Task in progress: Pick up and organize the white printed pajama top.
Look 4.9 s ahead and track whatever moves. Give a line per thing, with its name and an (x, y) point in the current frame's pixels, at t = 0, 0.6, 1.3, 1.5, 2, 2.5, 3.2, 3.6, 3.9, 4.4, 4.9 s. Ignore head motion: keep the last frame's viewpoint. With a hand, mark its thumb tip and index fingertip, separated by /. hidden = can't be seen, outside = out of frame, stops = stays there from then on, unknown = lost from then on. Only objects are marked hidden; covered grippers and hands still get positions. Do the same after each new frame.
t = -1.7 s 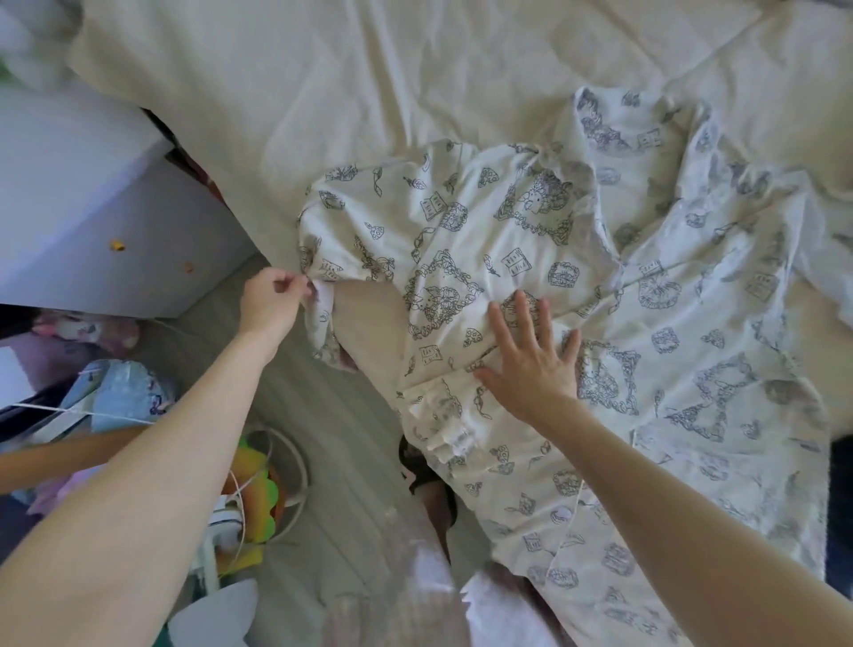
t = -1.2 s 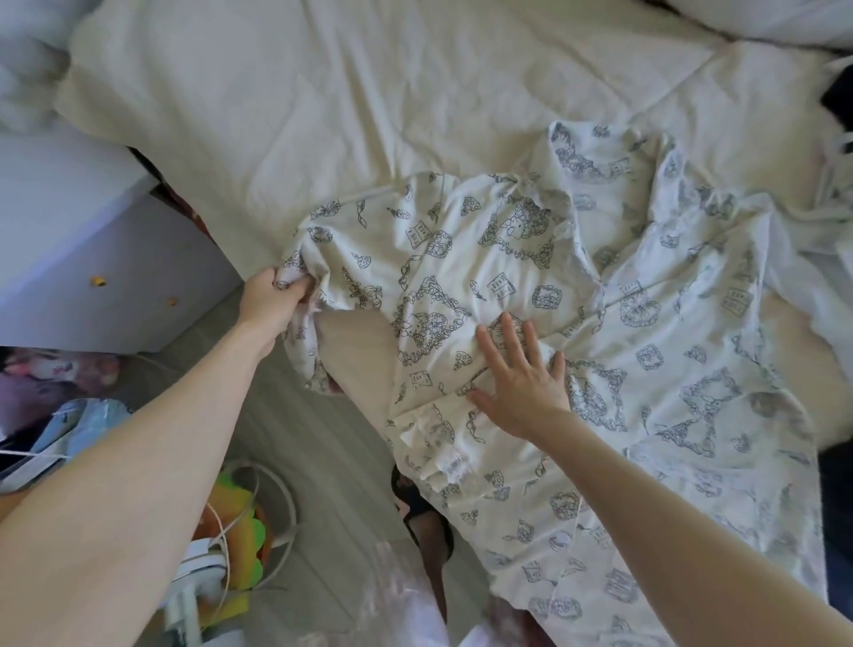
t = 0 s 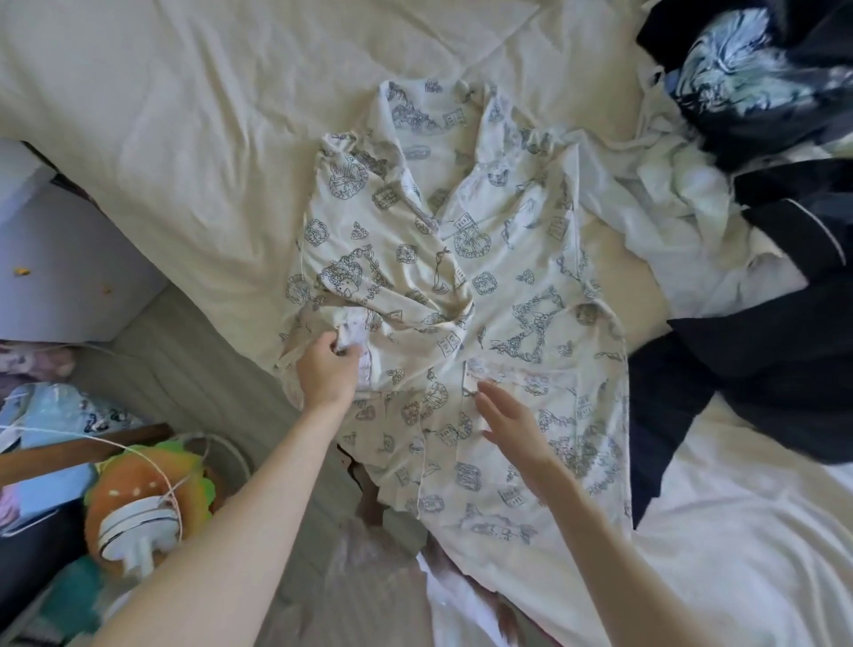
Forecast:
white printed pajama top: (460, 313) (458, 312) (468, 314) (468, 317) (454, 313) (452, 318) (440, 312) (436, 292) (419, 277) (428, 287) (436, 320)
left hand: (356, 342)/(351, 344) (521, 447)/(534, 422) (387, 319)/(386, 318) (381, 344)/(384, 341) (508, 434)/(499, 430) (516, 467)/(505, 459) (299, 284)/(300, 272) (313, 279)/(306, 278) (282, 263)/(275, 257) (286, 354)/(293, 373) (296, 454)/(294, 465)
right hand: (475, 396)/(474, 380) (596, 416)/(574, 433) (647, 427)/(639, 445) (624, 442)/(627, 464) (596, 449)/(589, 450) (617, 462)/(613, 455) (394, 194)/(396, 190) (354, 167)/(358, 165) (321, 136)/(326, 138) (395, 298)/(393, 270) (544, 462)/(550, 433)

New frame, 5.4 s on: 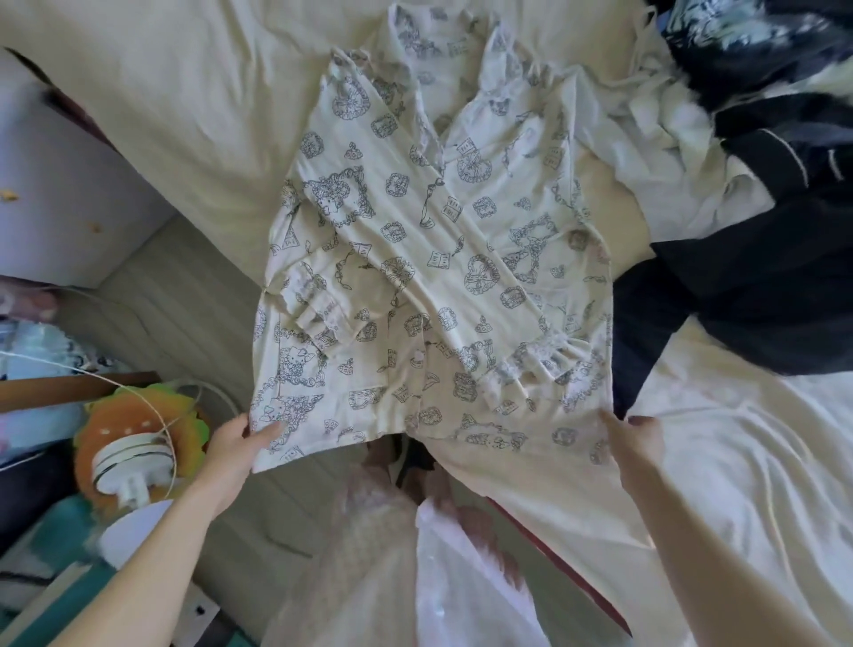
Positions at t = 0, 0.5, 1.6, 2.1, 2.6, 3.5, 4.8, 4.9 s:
white printed pajama top: (440, 260) (442, 263) (441, 129) (443, 126) (448, 141) (445, 121) (544, 112) (543, 116)
left hand: (283, 422)/(283, 411) (255, 434)/(264, 432) outside/(246, 1) (307, 17)/(287, 13) (423, 58)/(423, 35) (278, 143)/(243, 141) (522, 199)/(550, 160) (478, 214)/(505, 181)
right hand: (600, 416)/(616, 434) (591, 445)/(591, 449) (663, 64)/(648, 67) (608, 42)/(619, 47) (473, 67)/(471, 46) (511, 155)/(526, 122) (604, 181)/(599, 184) (590, 200)/(595, 195)

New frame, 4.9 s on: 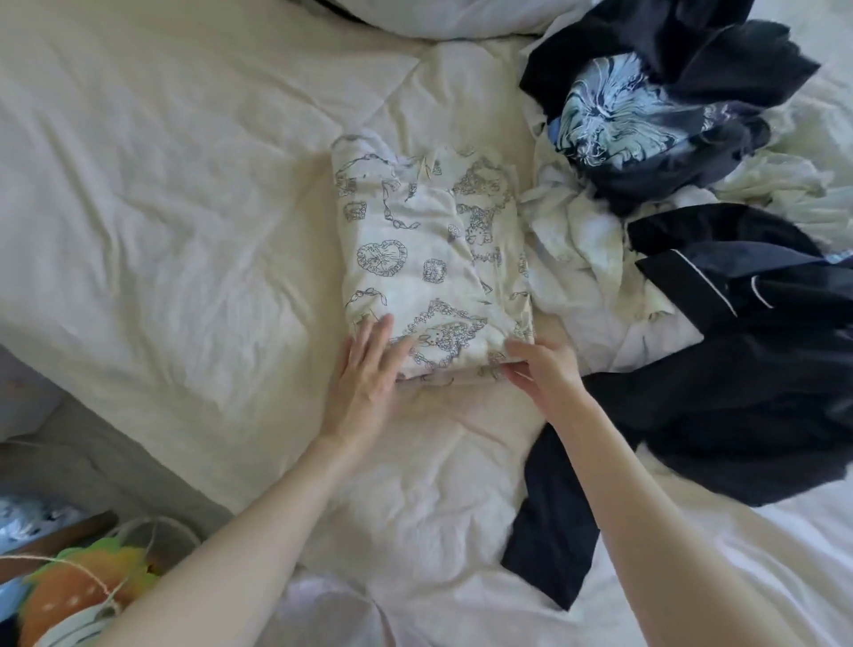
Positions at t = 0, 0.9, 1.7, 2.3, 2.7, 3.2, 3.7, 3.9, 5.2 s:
white printed pajama top: (433, 264) (440, 269) (426, 410) (411, 343) (419, 347) (415, 346) (418, 350) (416, 363) outside
left hand: (379, 382)/(402, 341) (358, 365)/(397, 339) (357, 501)/(383, 458) (329, 286)/(311, 273) (405, 352)/(409, 311) (355, 327)/(361, 305) (362, 328)/(338, 325) (350, 336)/(328, 327) unknown
right hand: (503, 344)/(506, 339) (511, 346)/(509, 343) (531, 480)/(545, 482) (491, 290)/(495, 281) (437, 339)/(448, 299) (472, 327)/(475, 311) (489, 307)/(488, 325) (492, 342)/(490, 344) unknown

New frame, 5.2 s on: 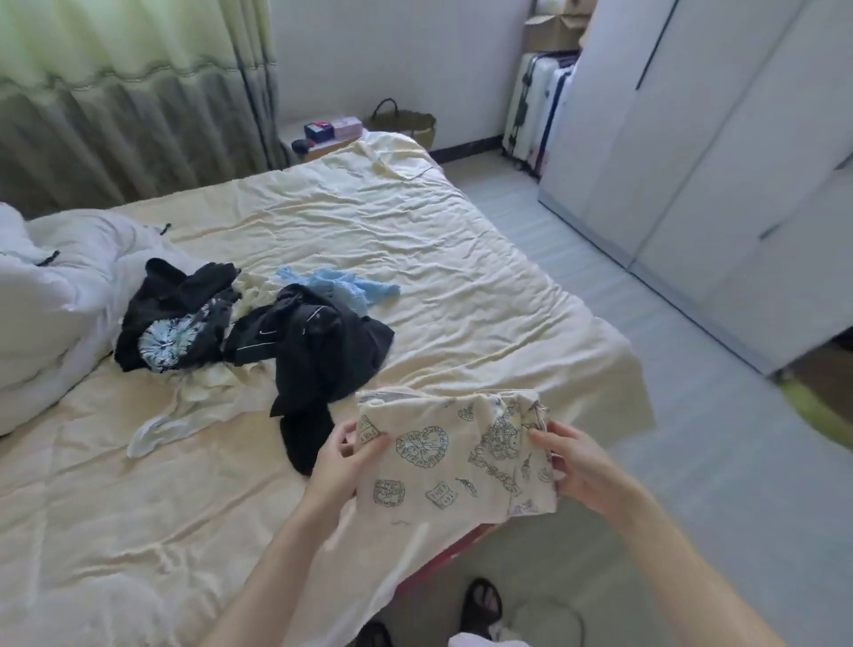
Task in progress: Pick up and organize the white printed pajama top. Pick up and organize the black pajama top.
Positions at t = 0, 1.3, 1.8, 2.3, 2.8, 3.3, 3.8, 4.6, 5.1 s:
white printed pajama top: (456, 456) (799, 316) (770, 259) (674, 263) (584, 259) (515, 293) (517, 300) (507, 294) (507, 294)
left hand: (388, 437)/(375, 425) (775, 278)/(755, 278) (763, 240)/(746, 244) (688, 265)/(684, 272) (604, 261)/(604, 272) (535, 298)/(535, 308) (546, 294)/(530, 301) (631, 290)/(611, 296) (779, 336)/(762, 349)
right hand: (525, 436)/(516, 429) outside (809, 221)/(804, 222) (684, 218)/(675, 222) (578, 218)/(568, 221) (500, 259)/(493, 262) (520, 277)/(506, 279) (606, 254)/(582, 255) (728, 298)/(703, 302)

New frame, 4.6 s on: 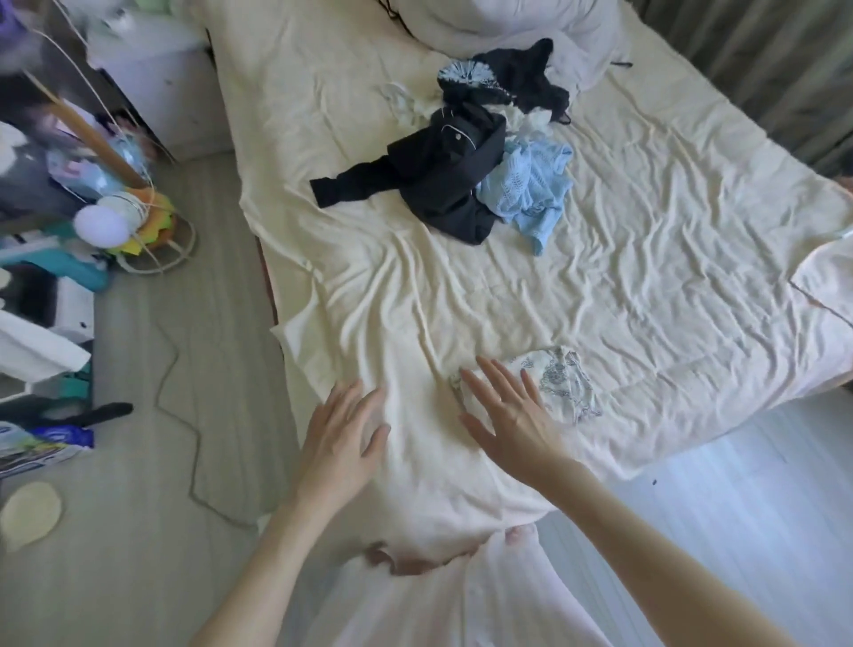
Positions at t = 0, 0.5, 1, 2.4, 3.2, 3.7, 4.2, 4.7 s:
black pajama top with white piping: (443, 171) (443, 171) (443, 171) (443, 171) (447, 159) (408, 99) (271, 85) (272, 126)
left hand: (381, 426)/(378, 388) (141, 559)/(142, 501) outside (132, 70)/(144, 54) (333, 82)/(350, 79) (344, 63)/(369, 42) outside (182, 101)/(208, 106)
right hand: (459, 409)/(460, 361) (260, 535)/(264, 465) (85, 384)/(101, 327) (223, 75)/(248, 62) (453, 135)/(471, 130) (357, 58)/(358, 56) (284, 66)/(290, 72) (221, 99)/(218, 101)

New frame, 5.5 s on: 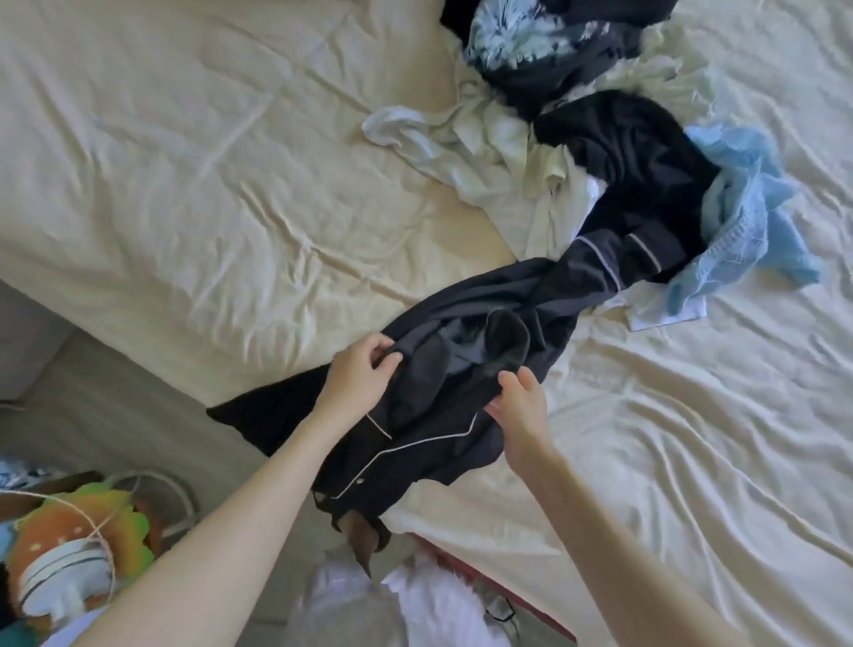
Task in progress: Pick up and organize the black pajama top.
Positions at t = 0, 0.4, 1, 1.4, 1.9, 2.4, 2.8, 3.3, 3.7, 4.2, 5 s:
black pajama top with white piping: (433, 380) (94, 396) hidden hidden hidden hidden hidden hidden hidden hidden hidden
left hand: (397, 350)/(398, 347) outside/(58, 165) unknown
right hand: (503, 382)/(502, 386) (390, 101)/(398, 109) unknown

